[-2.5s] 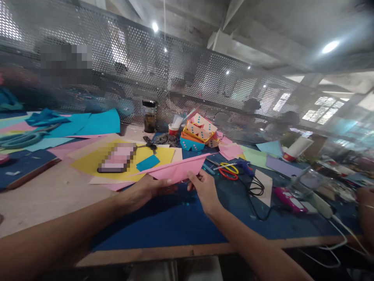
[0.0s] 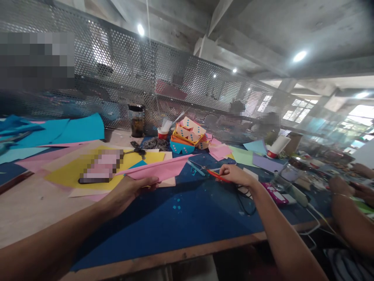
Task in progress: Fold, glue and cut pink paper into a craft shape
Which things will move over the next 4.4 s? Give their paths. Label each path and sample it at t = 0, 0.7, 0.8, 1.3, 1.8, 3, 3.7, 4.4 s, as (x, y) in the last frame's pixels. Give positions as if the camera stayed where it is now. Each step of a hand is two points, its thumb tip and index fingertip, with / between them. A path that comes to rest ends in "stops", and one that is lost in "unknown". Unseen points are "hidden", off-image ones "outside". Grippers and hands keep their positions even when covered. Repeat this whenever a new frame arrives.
folded pink paper: (162, 169) (152, 157) (154, 157) (165, 169) (163, 170) (146, 151) (149, 154) (150, 154)
red and yellow scissors: (214, 174) (204, 171) (203, 169) (184, 169) (187, 168) (171, 183) stops
left hand: (160, 178)/(159, 179) (150, 168)/(151, 168) (152, 169)/(152, 169) (160, 179)/(161, 181) (158, 176)/(154, 183) (144, 159)/(141, 160) (148, 162)/(146, 165) (149, 163)/(146, 166)
right hand: (216, 178)/(220, 176) (201, 176)/(199, 178) (197, 174)/(196, 174) (169, 175)/(175, 183) (174, 172)/(180, 179) (170, 198)/(171, 195) (171, 201)/(172, 198) (172, 199)/(173, 198)

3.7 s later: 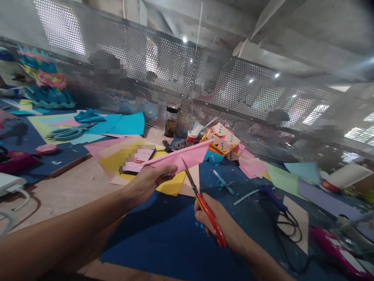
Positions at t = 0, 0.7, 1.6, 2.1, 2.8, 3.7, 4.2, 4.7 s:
right hand: (195, 216)/(197, 213) (197, 215)/(198, 213) (197, 215)/(198, 213) (197, 216)/(198, 213) (197, 212)/(198, 215) (198, 207)/(193, 213) (197, 205)/(193, 213) (196, 210)/(194, 213)

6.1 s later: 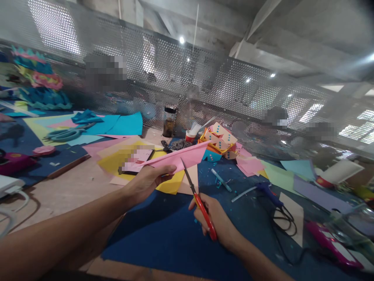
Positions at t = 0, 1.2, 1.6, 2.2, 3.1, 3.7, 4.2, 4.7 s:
folded pink paper: (180, 158) (185, 167) (187, 170) (193, 185) (201, 211) (199, 217) (197, 224) (191, 234)
red and yellow scissors: (198, 200) (231, 171) (231, 173) (234, 175) stops
left hand: (177, 167)/(175, 168) (181, 175)/(181, 177) (182, 178)/(181, 180) (188, 192)/(182, 195) unknown
right hand: (194, 206)/(190, 209) (227, 174)/(227, 169) (228, 167)/(230, 162) (220, 198)/(219, 195) (206, 231)/(207, 226) (210, 233)/(208, 234) (209, 244)/(204, 240) (205, 246)/(202, 248)

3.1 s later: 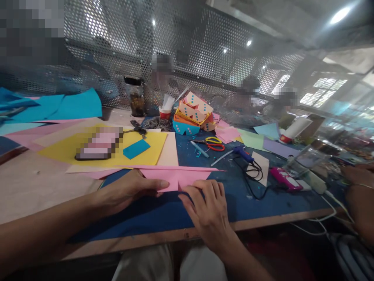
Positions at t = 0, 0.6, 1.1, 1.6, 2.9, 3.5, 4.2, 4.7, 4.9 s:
folded pink paper: (176, 177) (176, 183) (175, 190) (171, 200) (178, 194) stops
right hand: (183, 193)/(183, 189) (187, 194)/(185, 195) (189, 203)/(183, 201) (185, 205)/(183, 208) (186, 203)/(187, 210) (189, 202)/(188, 210) stops

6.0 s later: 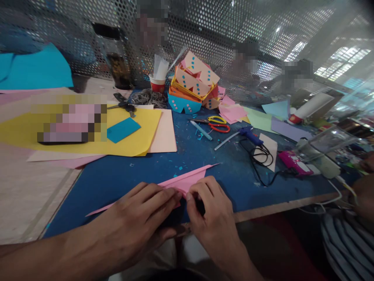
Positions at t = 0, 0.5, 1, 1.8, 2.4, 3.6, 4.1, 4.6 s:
right hand: (192, 193)/(189, 199) (204, 193)/(197, 194) (201, 202)/(191, 199) (201, 205)/(191, 200) (192, 192)/(192, 200) stops

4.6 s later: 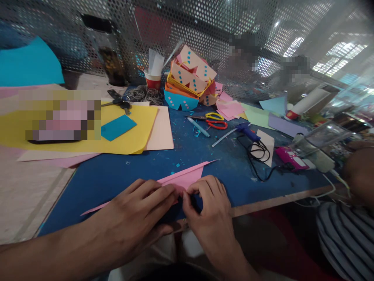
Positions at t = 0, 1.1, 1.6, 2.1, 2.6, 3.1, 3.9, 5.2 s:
left hand: (174, 218)/(179, 201) (177, 218)/(178, 199) (177, 218)/(178, 200) (169, 211)/(180, 198) (167, 210)/(179, 198) (168, 208)/(179, 197) (170, 209)/(176, 199) (166, 205)/(176, 196)
right hand: (189, 190)/(189, 197) (195, 211)/(183, 198) (191, 213)/(180, 196) (194, 212)/(182, 197) (195, 213)/(183, 199) (187, 203)/(177, 196) (194, 205)/(182, 200) (191, 200)/(178, 195)

